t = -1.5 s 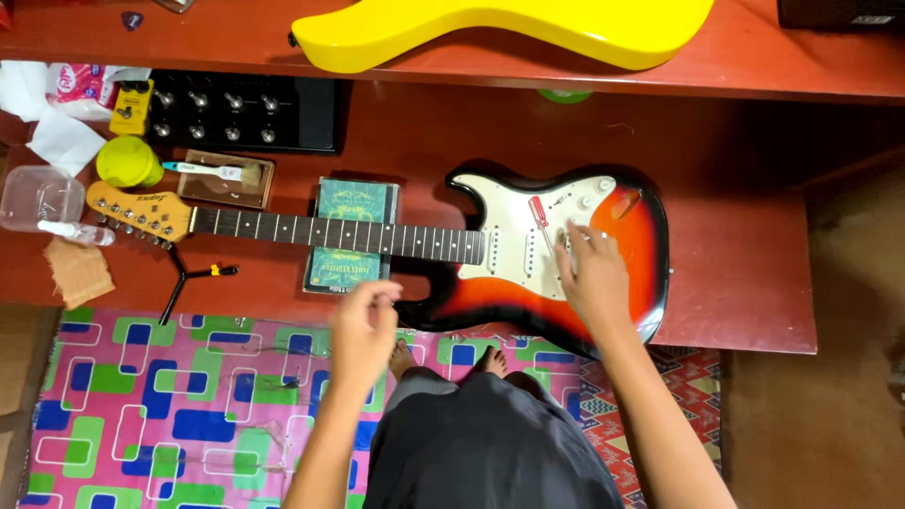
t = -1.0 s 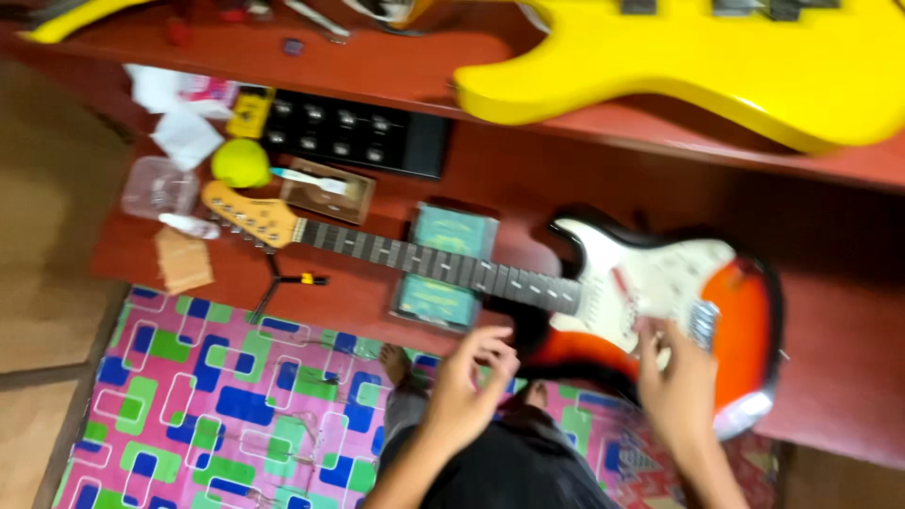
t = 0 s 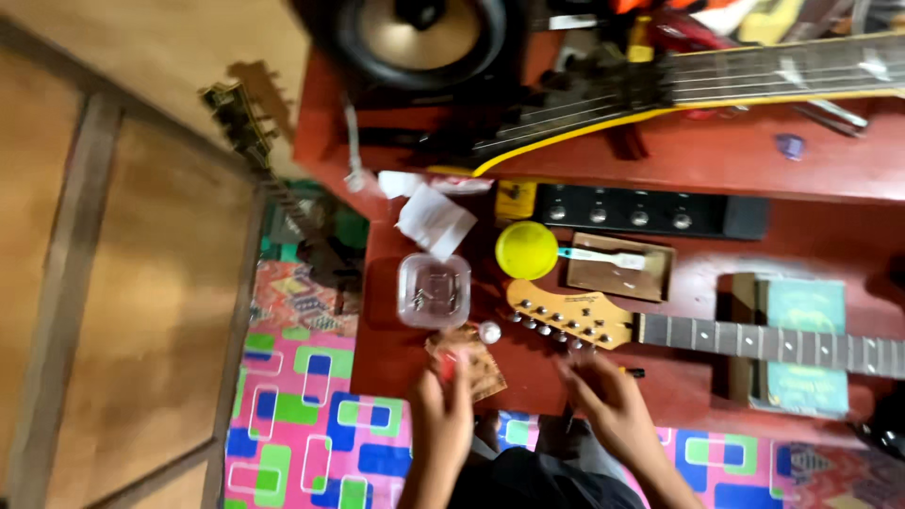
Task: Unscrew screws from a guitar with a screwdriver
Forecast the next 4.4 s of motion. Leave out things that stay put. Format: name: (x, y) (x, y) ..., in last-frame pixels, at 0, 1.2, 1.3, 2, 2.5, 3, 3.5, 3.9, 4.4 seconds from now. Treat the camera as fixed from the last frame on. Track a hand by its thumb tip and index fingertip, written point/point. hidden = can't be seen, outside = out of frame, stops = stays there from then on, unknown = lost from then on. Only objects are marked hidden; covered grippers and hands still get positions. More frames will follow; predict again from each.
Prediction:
red-handled screwdriver: (448, 365) outside outside (838, 350) (816, 335) (822, 348) (831, 340) stops
sunburst electric guitar: (764, 344) (764, 344) (764, 344) (764, 344) (836, 329) (854, 345) (872, 339) (881, 340) (888, 344)
left hand: (462, 361)/(469, 366) outside outside (823, 418)/(826, 399) (805, 364)/(796, 321) (801, 372)/(796, 331) (813, 373)/(807, 334) stops
right hand: (560, 371)/(555, 376) outside outside outside (903, 384)/outside outside outside outside outside

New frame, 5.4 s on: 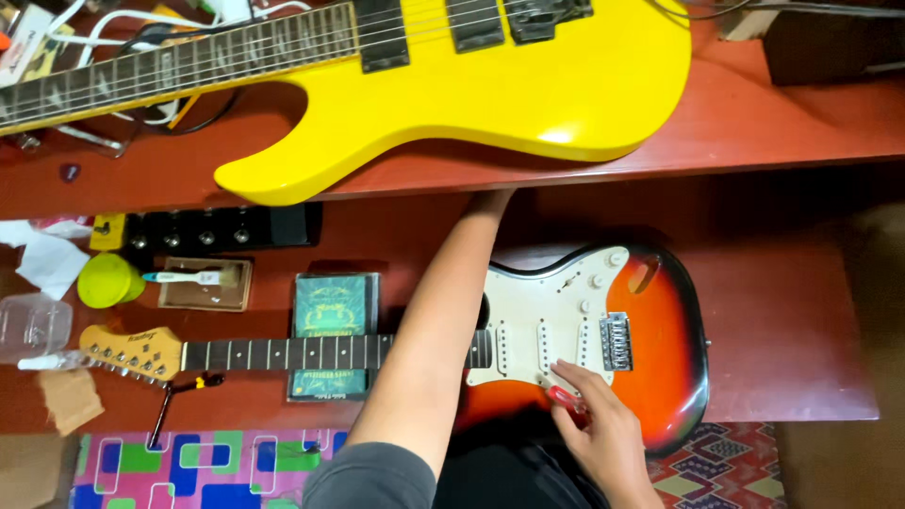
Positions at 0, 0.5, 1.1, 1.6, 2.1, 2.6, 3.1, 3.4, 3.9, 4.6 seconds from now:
red-handled screwdriver: (567, 400) (539, 294) (526, 236) (488, 267) outside (49, 449) (62, 452) outside outside (137, 427)
blue plastic container: hidden hidden hidden (506, 226) (152, 474) (5, 429) (50, 404) (13, 410) stops
brown cloth piece: (71, 399) (71, 399) (71, 399) (71, 399) (71, 399) (71, 399) (40, 434) outside outside (98, 402)
green plastic bowl: hidden (502, 208) (480, 207) hidden hidden hidden hidden hidden hidden hidden
left hand: (512, 197)/(502, 192) (458, 213)/(462, 222) (442, 236)/(447, 244) (411, 195)/(427, 186) (87, 502)/outside outside outside/(17, 407) outside outside (104, 414)/(111, 409)
right hand: (559, 404)/(553, 368) (540, 296)/(528, 276) (458, 231)/(466, 228) (493, 283)/(501, 276) outside (29, 447)/(51, 428) (59, 465)/(65, 454) outside outside (118, 427)/(145, 428)

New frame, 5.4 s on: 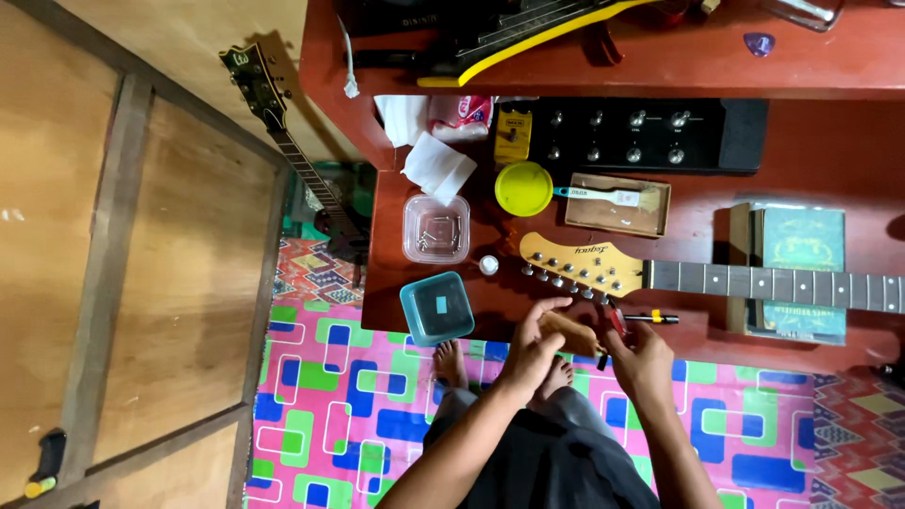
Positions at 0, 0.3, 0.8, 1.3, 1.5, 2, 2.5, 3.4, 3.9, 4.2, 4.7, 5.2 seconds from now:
red-handled screwdriver: (618, 322) (637, 330) (646, 335) (588, 317) (567, 300) (483, 311) (434, 278) (428, 330) outside outside outside outside
blue plastic container: (437, 307) (437, 307) (437, 307) (437, 307) (437, 307) (427, 308) (360, 261) (435, 210) stops
brown cloth piece: (570, 334) (554, 335) (535, 311) (555, 300) (550, 300) (567, 313) stops
black Y-shaped wrench: (619, 318) (634, 321) (642, 326) (586, 307) (569, 295) (563, 312) stops
clear plastic tub of screws: (436, 229) (436, 229) (436, 229) (436, 229) (436, 229) (436, 229) (448, 241) (426, 282) stops
left hand: (563, 345)/(575, 301) (541, 347)/(554, 320) (536, 341)/(522, 305) (551, 342)/(547, 316) (444, 348)/(411, 342) (399, 309)/(393, 285) (331, 266)/(331, 241) (394, 203)/(379, 179) (830, 382)/(858, 376) outside outside outside
right hand: (606, 332)/(616, 334) (623, 335)/(630, 344) (637, 337)/(635, 354) (577, 324)/(586, 335) (556, 302)/(570, 305) (478, 328)/(483, 300) (446, 293)/(444, 277) (411, 336)/(431, 307) outside outside outside outside

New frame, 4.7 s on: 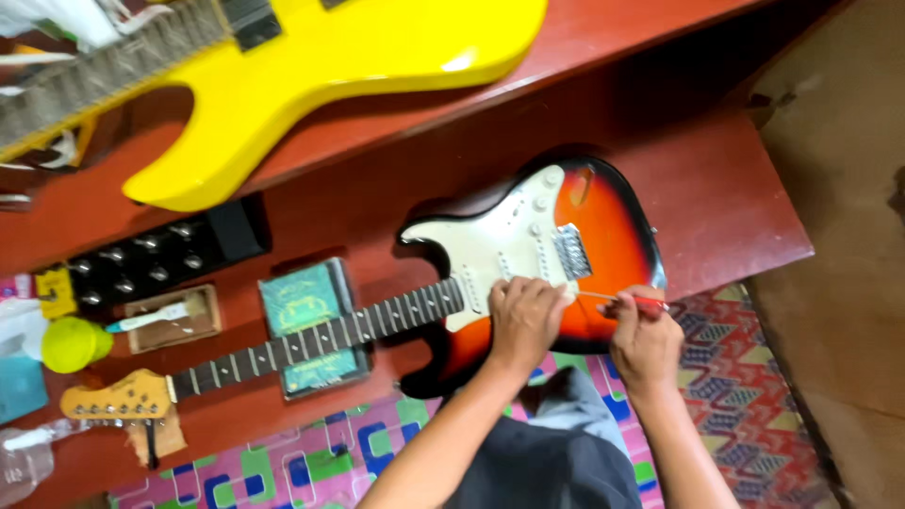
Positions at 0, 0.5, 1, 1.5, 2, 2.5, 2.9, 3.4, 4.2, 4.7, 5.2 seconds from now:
red-handled screwdriver: (631, 301) (620, 289) (618, 284) (629, 277) (621, 268) (612, 266) (615, 273) (619, 273) (618, 268) (629, 267) (626, 271)
left hand: (565, 301)/(564, 293) (573, 292)/(572, 292) (576, 288)/(576, 288) (632, 281)/(648, 254) (632, 274)/(640, 256) (632, 273)/(617, 261) (634, 281)/(617, 272) (648, 273)/(634, 254) (651, 273)/(636, 245) (646, 276)/(653, 256) (647, 275)/(629, 264)
right hand: (622, 293)/(621, 300) (607, 291)/(607, 291) (607, 287)/(610, 289) (598, 282)/(597, 279) (612, 279)/(608, 258) (612, 279)/(601, 259) (614, 287)/(608, 266) (612, 282)/(607, 265) (621, 277)/(611, 254) (625, 280)/(620, 249) (612, 291)/(604, 261)

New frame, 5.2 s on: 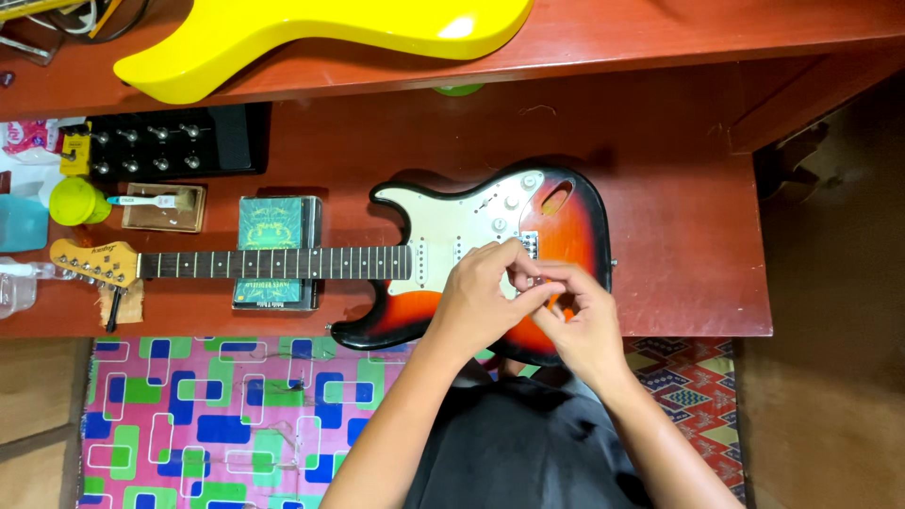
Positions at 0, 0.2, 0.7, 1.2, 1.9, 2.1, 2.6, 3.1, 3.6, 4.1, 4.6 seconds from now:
red-handled screwdriver: (539, 281) (544, 271) (543, 277) (537, 270) (413, 229) (403, 218) (412, 197) (395, 204) (463, 255) (468, 263) (457, 274)
sunburst electric guitar: (420, 263) (420, 263) (420, 263) (420, 263) (420, 263) (420, 263) (420, 263) (420, 263) (425, 266) (426, 278) (421, 284)
left hand: (551, 290)/(538, 274) (536, 286)/(539, 256) (517, 296)/(517, 295) (512, 301)/(510, 295) (286, 254)/(284, 254) (289, 253)/(289, 251) (335, 218)/(339, 215) (379, 254)/(373, 249) (356, 293)/(386, 248) (359, 302)/(384, 260) (355, 312)/(383, 267)
right hand: (527, 299)/(526, 267) (545, 290)/(543, 250) (531, 282)/(533, 262) (530, 279)/(528, 255) (403, 226)/(403, 217) (396, 214)/(399, 208) (412, 189)/(410, 191) (387, 194)/(389, 198) (383, 291)/(401, 245) (381, 305)/(415, 263) (375, 310)/(406, 270)

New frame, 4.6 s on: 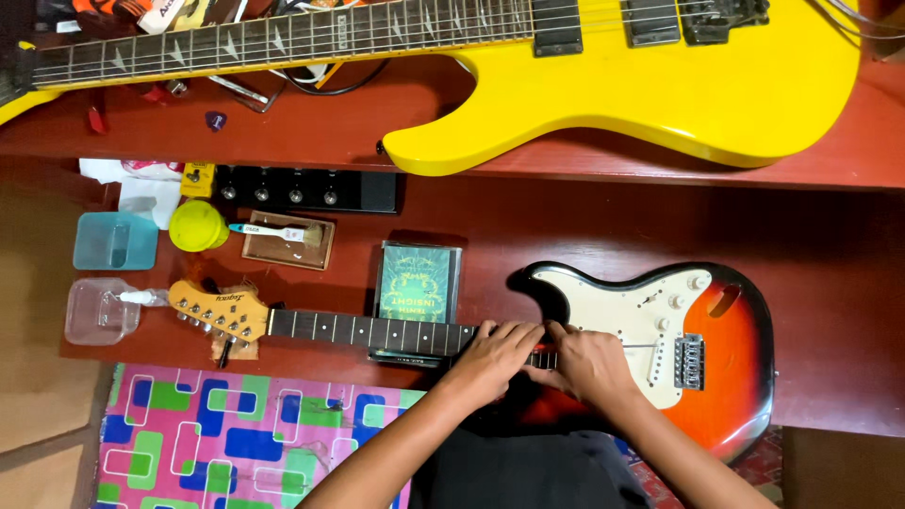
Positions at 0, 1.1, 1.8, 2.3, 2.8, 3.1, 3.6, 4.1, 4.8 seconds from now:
red-handled screwdriver: (622, 346) (588, 297) (573, 273) (566, 262) (556, 265) (561, 258) (564, 266) (569, 275) (572, 267)
left hand: (501, 373)/(542, 331) (538, 283)/(539, 279) (557, 266)/(575, 247) (567, 271)/(560, 254) (568, 274)/(555, 258) (564, 269)/(561, 254) (581, 273)/(564, 258) (586, 281)/(578, 253) (579, 279)/(573, 256)
right hand: (527, 374)/(554, 332) (578, 282)/(569, 299) (557, 269)/(558, 278) (555, 275)/(571, 250) (548, 276)/(555, 254) (555, 273)/(566, 240) (547, 280)/(563, 255) (553, 285)/(559, 266) (553, 275)/(560, 255)

